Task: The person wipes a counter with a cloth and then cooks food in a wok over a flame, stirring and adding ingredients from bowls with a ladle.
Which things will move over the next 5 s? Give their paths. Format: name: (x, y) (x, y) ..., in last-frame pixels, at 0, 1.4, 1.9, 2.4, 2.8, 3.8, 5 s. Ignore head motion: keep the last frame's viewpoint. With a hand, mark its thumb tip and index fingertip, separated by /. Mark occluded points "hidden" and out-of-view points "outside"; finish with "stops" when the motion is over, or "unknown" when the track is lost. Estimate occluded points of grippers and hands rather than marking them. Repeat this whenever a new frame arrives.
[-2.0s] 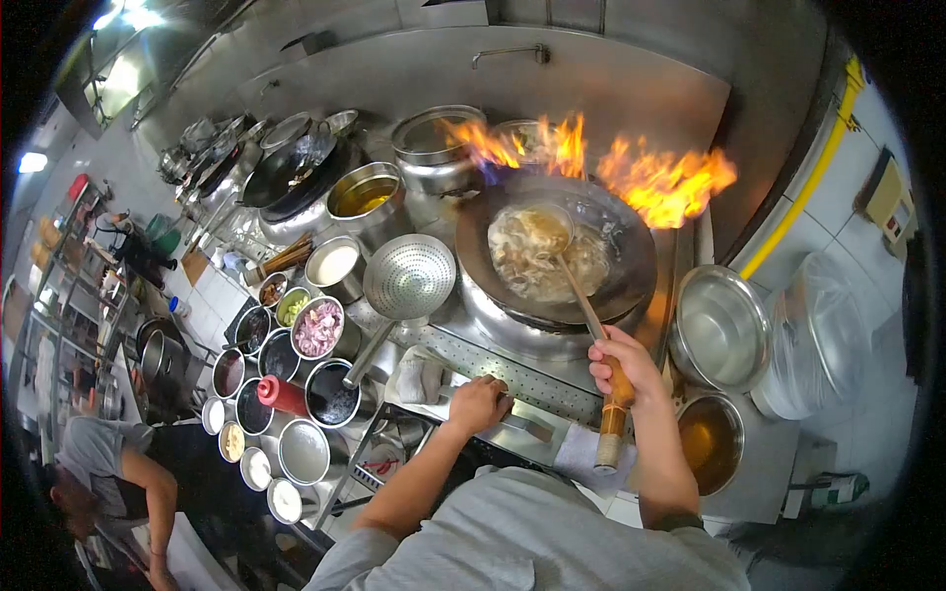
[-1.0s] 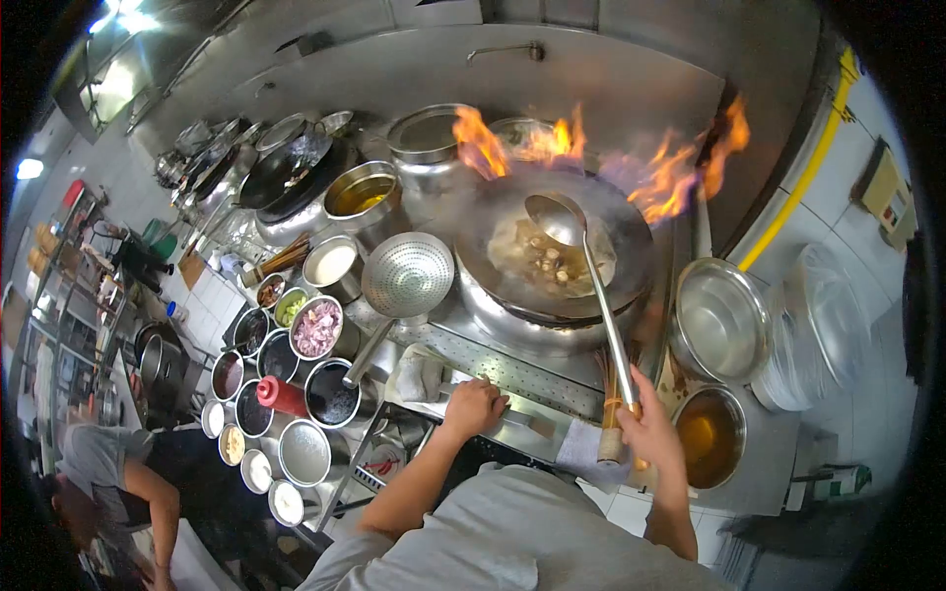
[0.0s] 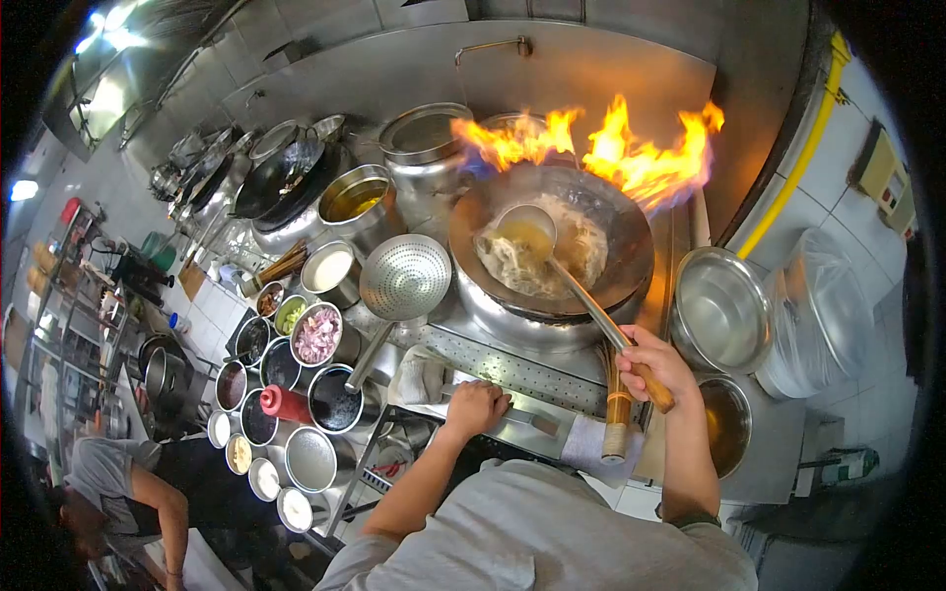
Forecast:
left hand: (509, 398)/(497, 400) (508, 395)/(493, 401) (507, 398)/(496, 399) (484, 265)/(487, 259) (495, 257)/(497, 248) (515, 149)/(511, 141) unknown
right hand: (625, 350)/(615, 333) (613, 387)/(612, 349) (608, 403)/(610, 364) (622, 406)/(613, 374) (633, 404)/(618, 375) (630, 403)/(616, 375) unknown

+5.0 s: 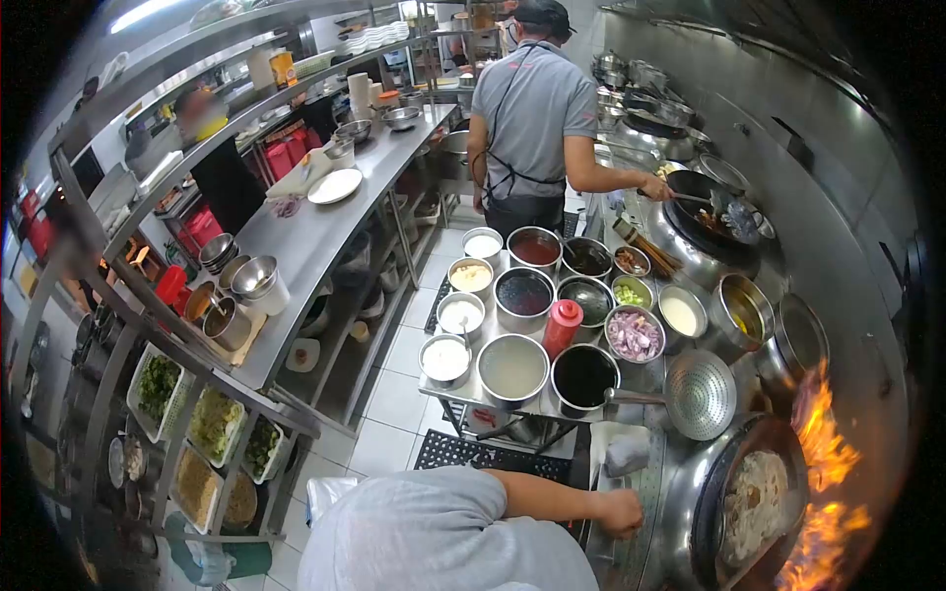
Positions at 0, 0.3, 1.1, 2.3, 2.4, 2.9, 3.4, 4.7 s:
steel ladle with wooden handle: (731, 561) (732, 560) (730, 576) (732, 558) (731, 559) (724, 566) outside (709, 587)

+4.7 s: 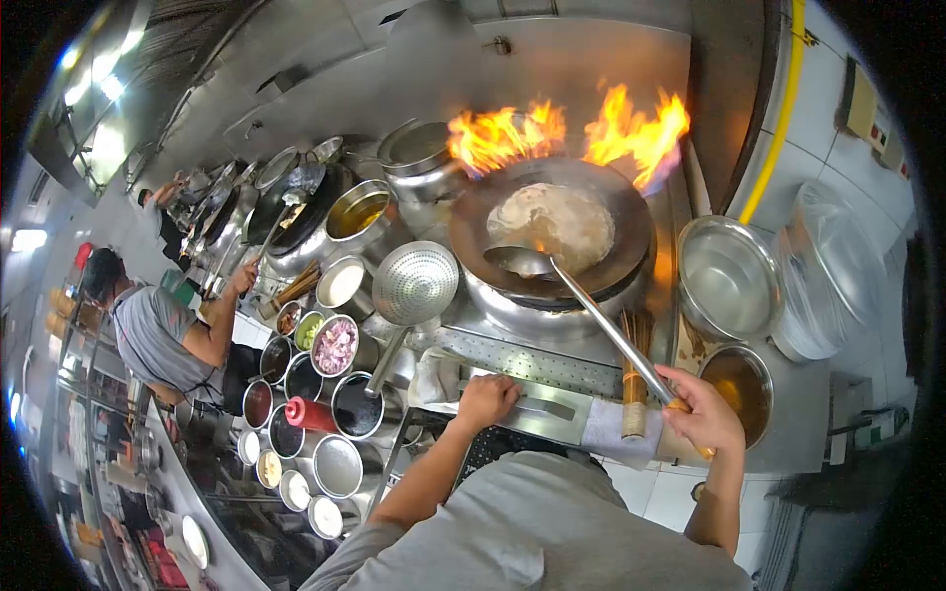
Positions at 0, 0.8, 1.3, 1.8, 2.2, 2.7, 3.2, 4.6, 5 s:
steel ladle with wooden handle: (596, 310) (584, 294) (603, 238) (624, 236) (618, 242) (601, 271) stops
left hand: (519, 388)/(510, 389) (514, 391)/(505, 392) (514, 385)/(507, 383) (550, 310)/(535, 306) (562, 310)/(548, 312) stops
right hand: (665, 418)/(658, 368) (660, 376)/(649, 338) (642, 325)/(643, 286) (656, 333)/(661, 292) (667, 336)/(665, 296) (600, 387)/(594, 340) (533, 418)/(530, 397) (539, 413)/(533, 396) (538, 410)/(532, 395)

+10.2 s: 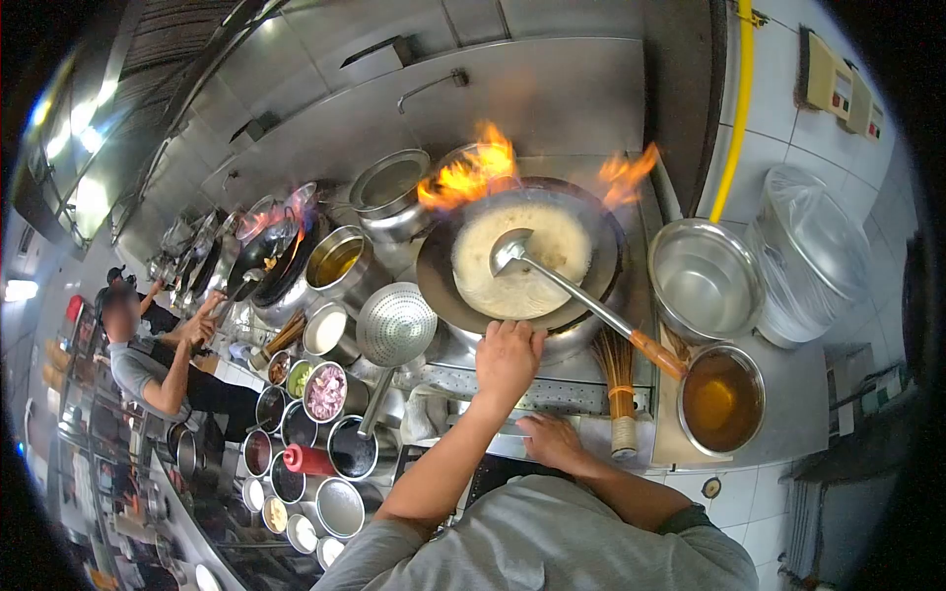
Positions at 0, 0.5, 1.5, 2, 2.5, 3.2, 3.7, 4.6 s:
right hand: (528, 440)/(523, 425) (528, 439)/(522, 424) (529, 439)/(522, 424) (530, 440)/(523, 425) (529, 439)/(523, 425) (529, 438)/(523, 424) (530, 438)/(523, 425) outside

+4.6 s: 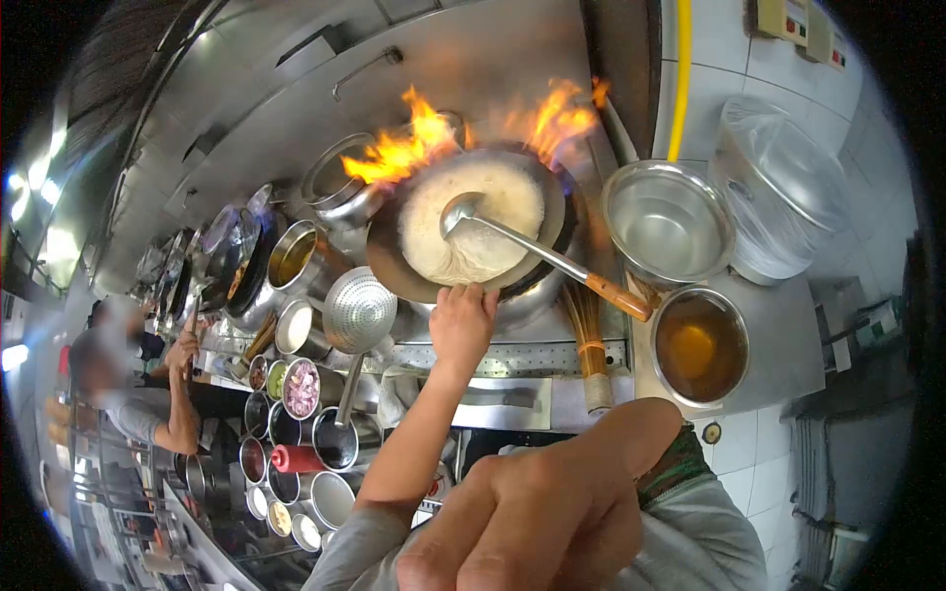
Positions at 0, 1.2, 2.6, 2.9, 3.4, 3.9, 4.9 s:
steel ladle with wooden handle: (538, 248) (553, 245) (559, 270) (535, 277) (493, 273) (499, 265) (419, 122)
left hand: (494, 295)/(480, 300) (492, 317)/(471, 290) (441, 433)/(438, 413) (430, 439)/(426, 421) (413, 453)/(410, 439) (403, 460)/(401, 448) (382, 457)/(376, 448)
right hand: outside (568, 286)/(561, 255) (558, 330)/(564, 306) (493, 328)/(500, 328) (436, 307)/(439, 319) (442, 320)/(448, 319) (409, 151)/(406, 137)

